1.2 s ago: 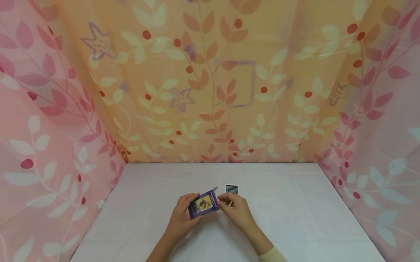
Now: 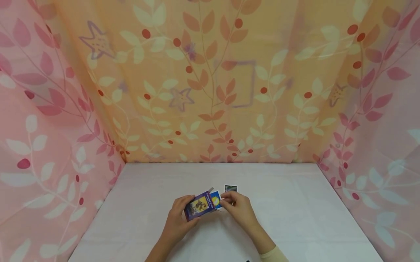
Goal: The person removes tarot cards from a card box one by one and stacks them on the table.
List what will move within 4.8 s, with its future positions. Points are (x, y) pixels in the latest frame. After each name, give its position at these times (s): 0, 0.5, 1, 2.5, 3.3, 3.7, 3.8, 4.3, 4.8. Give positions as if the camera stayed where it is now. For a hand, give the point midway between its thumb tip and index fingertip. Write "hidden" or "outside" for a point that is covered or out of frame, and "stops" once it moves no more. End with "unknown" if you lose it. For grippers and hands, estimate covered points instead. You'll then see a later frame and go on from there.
blue tarot card with yellow sun: (216, 200) (215, 200) (216, 198) (225, 186) (230, 181) (231, 184) (232, 185) (234, 190) (232, 192)
right hand: (220, 201) (222, 198) (225, 194) (234, 175) (235, 169) (235, 172) (235, 173) (235, 177) (234, 180)

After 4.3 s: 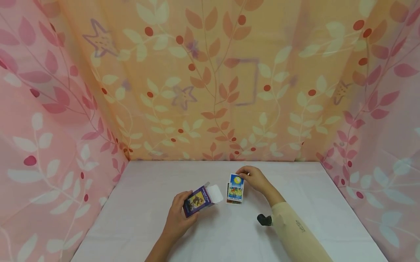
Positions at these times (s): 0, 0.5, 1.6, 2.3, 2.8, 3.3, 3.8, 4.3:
right hand: (238, 175) (236, 178) (235, 181) (234, 182) (235, 180) (234, 176) (233, 179) (230, 186)

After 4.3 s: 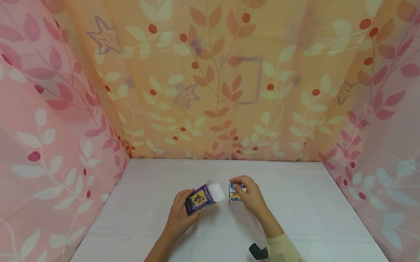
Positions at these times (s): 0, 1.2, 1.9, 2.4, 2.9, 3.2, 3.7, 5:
right hand: (231, 184) (221, 193) (217, 197) (215, 198) (215, 199) (216, 199) (217, 198) (223, 192)

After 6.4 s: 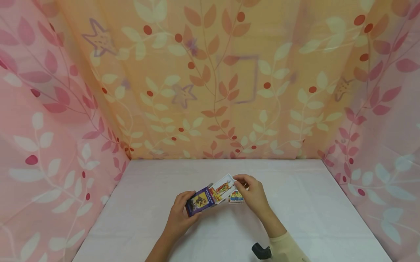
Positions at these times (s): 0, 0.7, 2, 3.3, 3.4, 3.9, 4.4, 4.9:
white tarot card with robed figure: (222, 188) (225, 185) (235, 184) (236, 187) stops
right hand: (233, 182) (235, 177) (238, 171) (237, 175) (237, 175) (236, 177) stops

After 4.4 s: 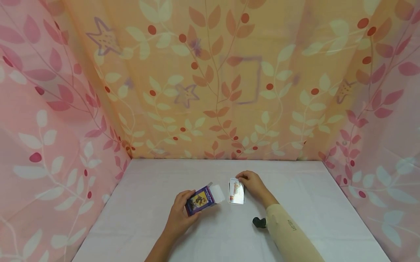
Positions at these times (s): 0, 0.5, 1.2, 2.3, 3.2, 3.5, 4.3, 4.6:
right hand: (237, 179) (236, 180) (235, 181) (237, 180) (231, 189) (229, 190) (224, 196) (223, 197)

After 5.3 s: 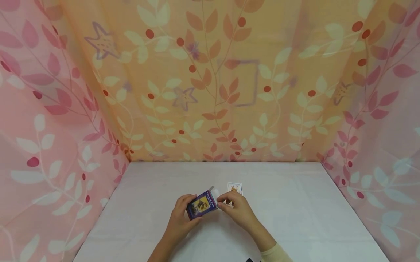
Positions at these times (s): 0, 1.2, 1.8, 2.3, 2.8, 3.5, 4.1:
white and blue card with printed text: hidden (214, 198) (217, 199) (217, 199) (217, 197) (219, 195) (223, 191)
right hand: (216, 204) (217, 204) (219, 202) (219, 201) (222, 198) (229, 191) (235, 186)

